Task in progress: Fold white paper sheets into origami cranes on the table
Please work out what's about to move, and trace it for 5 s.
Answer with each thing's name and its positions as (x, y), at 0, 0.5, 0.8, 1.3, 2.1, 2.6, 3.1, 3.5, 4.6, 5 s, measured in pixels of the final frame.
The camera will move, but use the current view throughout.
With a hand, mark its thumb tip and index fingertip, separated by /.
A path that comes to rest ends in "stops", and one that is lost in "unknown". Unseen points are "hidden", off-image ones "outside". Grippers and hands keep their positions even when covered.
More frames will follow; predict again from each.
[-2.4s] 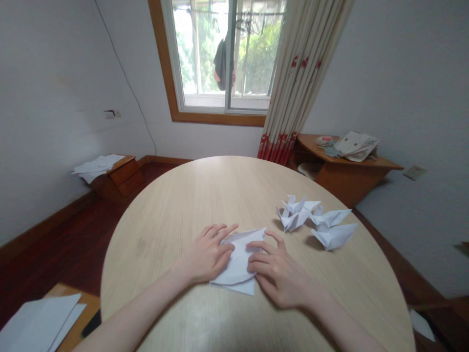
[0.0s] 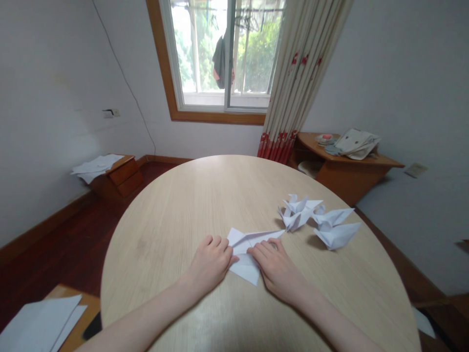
left hand: (238, 256)/(227, 257) (236, 260)/(228, 253) (233, 256)/(226, 250) (216, 246)/(225, 247) (230, 266)/(244, 259) (231, 269)/(244, 260) (231, 264)/(234, 266) (232, 254)/(235, 257) (227, 262)/(241, 245) (237, 266)/(240, 245)
right hand: (261, 260)/(248, 258) (261, 259)/(247, 260) (259, 261)/(246, 261) (257, 259)/(242, 256) (256, 261)/(239, 253) (270, 257)/(254, 251) (258, 259)/(248, 260) (254, 251)/(249, 250) (262, 261)/(237, 241) (259, 258)/(238, 238)

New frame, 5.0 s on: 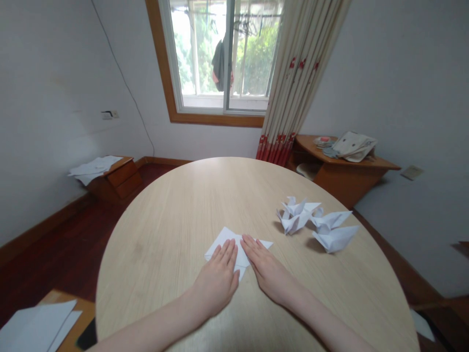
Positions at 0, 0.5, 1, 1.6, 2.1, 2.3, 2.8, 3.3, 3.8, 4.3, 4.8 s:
white origami paper being folded: (239, 253) (239, 253) (239, 253) (240, 257) (241, 261) (241, 262) (240, 262) (239, 263) (240, 264) (240, 263) (238, 257)
left hand: (235, 270)/(239, 248) (240, 272)/(239, 249) (240, 270)/(238, 248) (240, 266)/(241, 255) (240, 260)/(240, 263) (239, 259)/(236, 263) (240, 263)/(234, 267) (236, 263)/(238, 260) (235, 267)/(238, 260) (233, 266)/(239, 262) (230, 262)/(244, 265)
right hand: (258, 262)/(237, 241) (251, 259)/(236, 242) (247, 263)/(238, 242) (246, 266)/(238, 247) (247, 259)/(242, 256) (248, 257)/(243, 257) (249, 258)/(246, 262) (248, 261)/(246, 260) (254, 263)/(247, 261) (258, 265)/(247, 257) (252, 266)/(238, 247)

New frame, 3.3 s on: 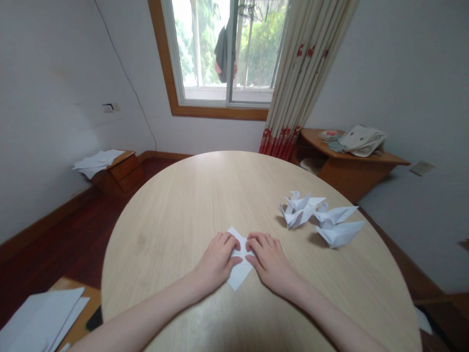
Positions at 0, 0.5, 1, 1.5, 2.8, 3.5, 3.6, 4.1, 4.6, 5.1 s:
left hand: (237, 256)/(240, 253) (237, 260)/(239, 253) (235, 259)/(240, 255) (232, 255)/(246, 258) (243, 263)/(236, 249) (240, 261)/(236, 248) (238, 258)/(236, 247) (230, 250)/(237, 251) (237, 256)/(240, 255) (240, 266)/(238, 261)
right hand: (250, 254)/(247, 254) (255, 256)/(249, 254) (259, 259)/(248, 251) (254, 259)/(240, 241) (249, 267)/(239, 252) (254, 261)/(242, 260) (254, 260)/(243, 261) (255, 263)/(243, 267) (253, 258)/(243, 259) (248, 256)/(244, 261)

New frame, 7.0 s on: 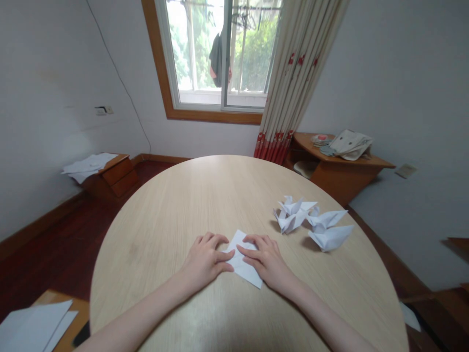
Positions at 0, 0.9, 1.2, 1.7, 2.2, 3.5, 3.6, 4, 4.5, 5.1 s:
white origami paper being folded: (241, 259) (242, 259) (241, 258) (240, 255) (241, 254) (241, 251) (243, 251) (242, 264) (239, 268) (238, 268)
left hand: (233, 268)/(236, 255) (228, 269)/(239, 257) (227, 268)/(236, 261) (219, 265)/(233, 262) (219, 257)/(231, 253) (232, 256)/(237, 256) (231, 255)/(234, 259) (234, 252)/(232, 262) (231, 253)/(229, 257) (230, 256)/(233, 249)
right hand: (245, 256)/(235, 249) (252, 254)/(239, 252) (252, 262)/(235, 260) (243, 270)/(232, 260) (238, 281)/(234, 255) (255, 260)/(242, 256) (253, 261)/(242, 258) (250, 259)/(247, 263) (250, 255)/(249, 259) (252, 255)/(241, 251)

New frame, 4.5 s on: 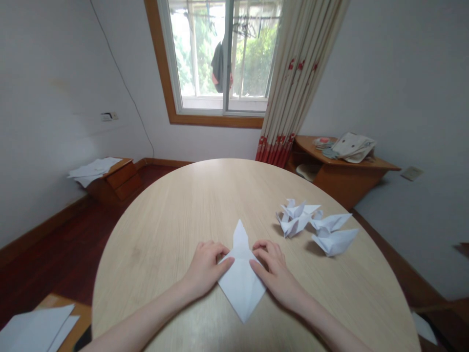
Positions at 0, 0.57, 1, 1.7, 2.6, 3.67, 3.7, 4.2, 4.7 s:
left hand: (233, 257)/(231, 261) (232, 260)/(235, 253) (231, 265)/(238, 262) (232, 270)/(240, 270) (236, 312)/(237, 261) (228, 257)/(234, 243) (227, 257)/(232, 243) (227, 264)/(240, 264) (230, 267)/(243, 265)
right hand: (252, 259)/(251, 264) (255, 259)/(243, 255) (251, 267)/(234, 260) (249, 314)/(237, 260) (248, 303)/(238, 262) (257, 258)/(249, 243) (258, 258)/(250, 243) (257, 261)/(244, 261) (254, 266)/(241, 263)

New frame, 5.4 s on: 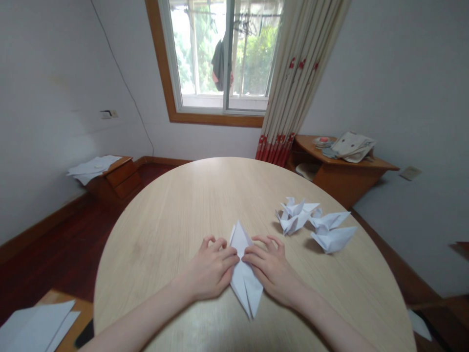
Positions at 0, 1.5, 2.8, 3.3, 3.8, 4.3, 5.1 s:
white origami paper being folded: (243, 268) (243, 263) (243, 254) (243, 253) stops
left hand: (233, 266)/(241, 264) (236, 261)/(230, 264) (236, 265)/(234, 261) (235, 275)/(226, 261) (232, 272)/(224, 261) (228, 271)/(219, 262) (238, 265)/(226, 264)
right hand: (254, 263)/(241, 264) (256, 260)/(252, 267) (252, 270)/(249, 279) (254, 268)/(251, 276) (252, 267)/(249, 274) (253, 266)/(250, 272) (261, 265)/(253, 269)

